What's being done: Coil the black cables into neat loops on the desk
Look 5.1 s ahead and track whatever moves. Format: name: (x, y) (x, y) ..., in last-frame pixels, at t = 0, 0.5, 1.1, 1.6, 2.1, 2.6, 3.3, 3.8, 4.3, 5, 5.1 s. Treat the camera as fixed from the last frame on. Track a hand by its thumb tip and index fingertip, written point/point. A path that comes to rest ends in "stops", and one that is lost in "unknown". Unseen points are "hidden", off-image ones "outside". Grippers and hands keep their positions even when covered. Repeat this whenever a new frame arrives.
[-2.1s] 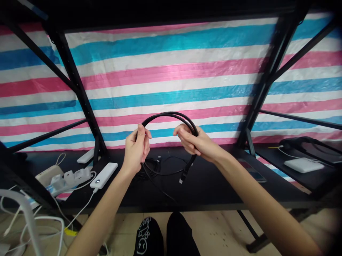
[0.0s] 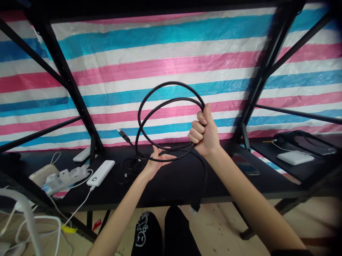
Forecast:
black cable with connectors: (170, 122) (195, 126) (170, 168) (163, 170) (180, 151) (187, 178) (176, 164) (169, 151) (170, 154) (181, 157) (181, 157)
left hand: (157, 144)/(171, 149) (147, 152)/(137, 158) (164, 130)/(172, 138) (182, 130)/(181, 122) (141, 137)/(162, 134) (176, 164)/(177, 139) (163, 147)/(164, 153) (152, 140)/(153, 147) (164, 166)/(157, 153) (133, 169)/(132, 172) (127, 160)/(130, 162)
right hand: (212, 100)/(202, 123) (219, 96)/(222, 112) (184, 138)/(178, 144) (162, 151)/(167, 125) (174, 145)/(174, 136) (164, 150)/(175, 147) (174, 144)/(173, 141) (183, 137)/(182, 144) (182, 137)/(179, 147) (178, 144)/(180, 151) (178, 143)/(180, 150)

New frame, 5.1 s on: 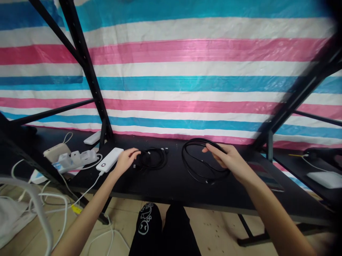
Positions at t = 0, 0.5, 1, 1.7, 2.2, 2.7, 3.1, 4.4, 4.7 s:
black cable with connectors: (205, 161) (213, 177) (209, 169) (196, 162) stops
black cable with connectors: (147, 158) (147, 158) (147, 158) (147, 158) (148, 135) (144, 139) (160, 144) (219, 129) (186, 132)
left hand: (139, 152)/(141, 154) (136, 180)/(142, 166) (134, 168)/(134, 168) (136, 155)/(134, 157) (137, 126)/(136, 126) (130, 126)/(122, 123) (126, 137)/(125, 137) (103, 127)/(99, 135) (126, 100)/(126, 110)
right hand: (206, 144)/(203, 152) (221, 154)/(215, 164) (220, 147)/(213, 154) (209, 153)/(211, 150) (161, 147)/(162, 121) (159, 125)/(163, 139) (176, 127)/(174, 128) (318, 105)/(322, 106) unknown

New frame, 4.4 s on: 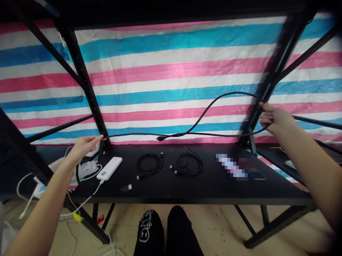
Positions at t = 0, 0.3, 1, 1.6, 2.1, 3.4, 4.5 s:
black cable with connectors: (192, 129) (168, 133) (127, 102) (152, 118) (155, 126) (159, 123) (152, 135)
left hand: (105, 137)/(101, 144) (123, 114)/(123, 122) (65, 64)/(81, 70) (115, 80)/(119, 92) (135, 89)/(138, 105) (130, 93)/(136, 109) (136, 131)/(144, 152)

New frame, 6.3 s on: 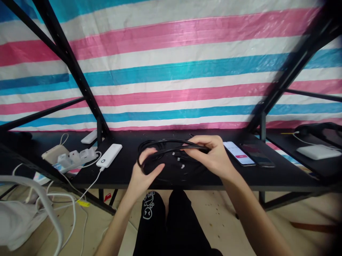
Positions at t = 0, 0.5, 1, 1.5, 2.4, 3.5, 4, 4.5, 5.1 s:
black cable with connectors: (205, 148) (205, 148) (205, 148) (205, 148) (205, 148) (205, 148) (199, 146) stops
black cable with connectors: (172, 160) (171, 166) (178, 183) (182, 174) (188, 150) (219, 169) (244, 144) (194, 145) (193, 144)
left hand: (161, 164)/(151, 159) (144, 151)/(145, 172) (171, 171)/(161, 175) (166, 157)/(156, 172) (176, 159)/(192, 173) (193, 145)/(188, 161) (191, 144)/(185, 142) unknown
right hand: (182, 148)/(180, 150) (176, 145)/(171, 138) (176, 160)/(177, 160) (191, 152)/(189, 158) (222, 146)/(209, 144) (241, 164)/(233, 162) (260, 137)/(253, 140) (203, 141)/(202, 144) (202, 140)/(201, 144)

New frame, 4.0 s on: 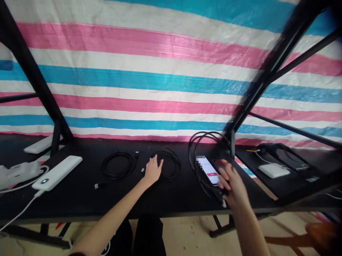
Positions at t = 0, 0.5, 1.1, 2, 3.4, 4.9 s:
black cable with connectors: (167, 164) (164, 164) (164, 164) (164, 164) (175, 162) (171, 157)
black cable with connectors: (210, 165) (166, 159) (165, 160) (169, 161) (213, 176) (139, 199)
right hand: (224, 160)/(219, 160) (176, 155)/(175, 159) (174, 155)/(173, 158) (180, 153)/(178, 155) (228, 171)/(224, 171) (143, 187)/(143, 167)

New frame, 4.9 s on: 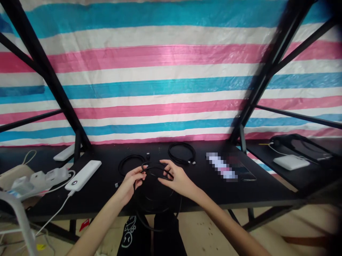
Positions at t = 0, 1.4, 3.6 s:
black cable with connectors: (158, 193) (177, 236) (177, 224)
left hand: (147, 176)/(148, 168) (120, 180)/(130, 192) (135, 208)/(126, 223)
right hand: (160, 182)/(158, 165) (213, 199)/(231, 218) (213, 222)/(210, 224)

